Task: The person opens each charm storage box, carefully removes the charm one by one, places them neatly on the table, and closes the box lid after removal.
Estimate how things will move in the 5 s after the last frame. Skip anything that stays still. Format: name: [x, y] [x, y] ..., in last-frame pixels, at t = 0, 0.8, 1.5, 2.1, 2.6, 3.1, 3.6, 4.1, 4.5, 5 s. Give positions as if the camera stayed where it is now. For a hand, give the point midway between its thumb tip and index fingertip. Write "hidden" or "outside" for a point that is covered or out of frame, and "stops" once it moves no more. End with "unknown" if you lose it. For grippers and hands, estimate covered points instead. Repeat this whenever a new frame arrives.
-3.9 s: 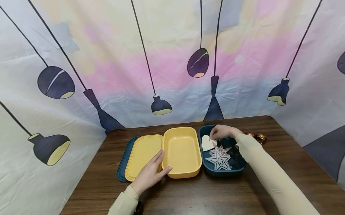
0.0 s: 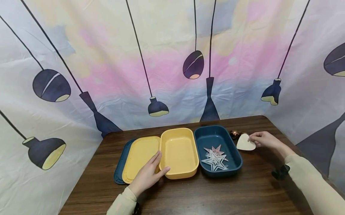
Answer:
right hand: [245, 139] [244, 143] [245, 143] [244, 144] [245, 144] [245, 140] [234, 131] [213, 131] [203, 140] [201, 153]

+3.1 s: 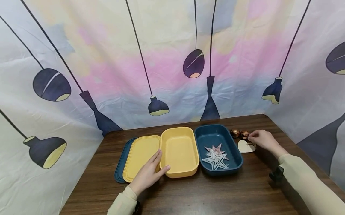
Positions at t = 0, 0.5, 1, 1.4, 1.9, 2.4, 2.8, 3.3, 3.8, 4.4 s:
right hand: [245, 139] [235, 130] [214, 130] [203, 139] [202, 153] [203, 156] [204, 155] [205, 144] [208, 130] [208, 128]

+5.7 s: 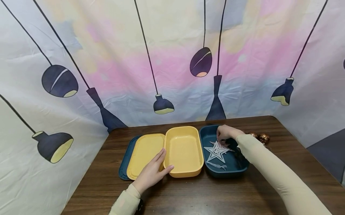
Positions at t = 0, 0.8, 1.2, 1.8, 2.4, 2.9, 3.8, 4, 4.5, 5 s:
pink glitter star charm: [223, 145] [223, 145] [223, 145] [222, 143] [222, 143] [220, 140] [222, 132] [225, 130] [242, 124] [256, 131]
right hand: [214, 140] [215, 141] [215, 141] [216, 135] [214, 129] [215, 124] [223, 116] [228, 113] [250, 108] [267, 117]

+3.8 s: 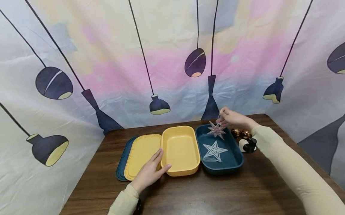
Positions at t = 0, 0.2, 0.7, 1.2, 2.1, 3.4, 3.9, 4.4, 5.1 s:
pink glitter star charm: [217, 130] [219, 128] [236, 122] [250, 128] [259, 145] [263, 149] [262, 146] stops
right hand: [217, 114] [222, 111] [243, 107] [260, 114] [267, 135] [270, 143] [268, 132] [244, 118] [212, 132]

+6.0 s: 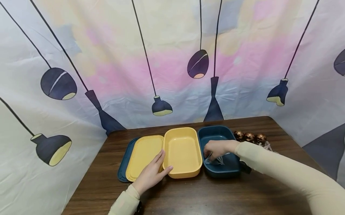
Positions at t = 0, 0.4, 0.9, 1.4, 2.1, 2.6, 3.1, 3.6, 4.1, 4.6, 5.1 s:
white five-pointed star charm: [217, 158] [218, 158] [219, 158] [224, 159] [224, 154] [226, 141] [240, 130] [256, 138] [266, 155] [271, 163] [271, 165]
right hand: [203, 161] [204, 162] [204, 160] [204, 157] [211, 142] [220, 127] [237, 115] [251, 123] [258, 138] [258, 147] [257, 149]

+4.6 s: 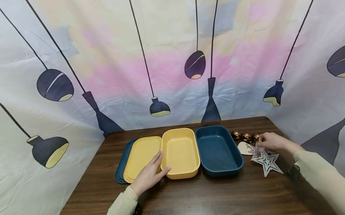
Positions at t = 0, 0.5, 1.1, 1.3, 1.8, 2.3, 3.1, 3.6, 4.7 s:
right hand: [255, 146] [254, 149] [254, 149] [254, 147] [234, 129] [194, 127] [154, 168] [145, 187] [148, 185]

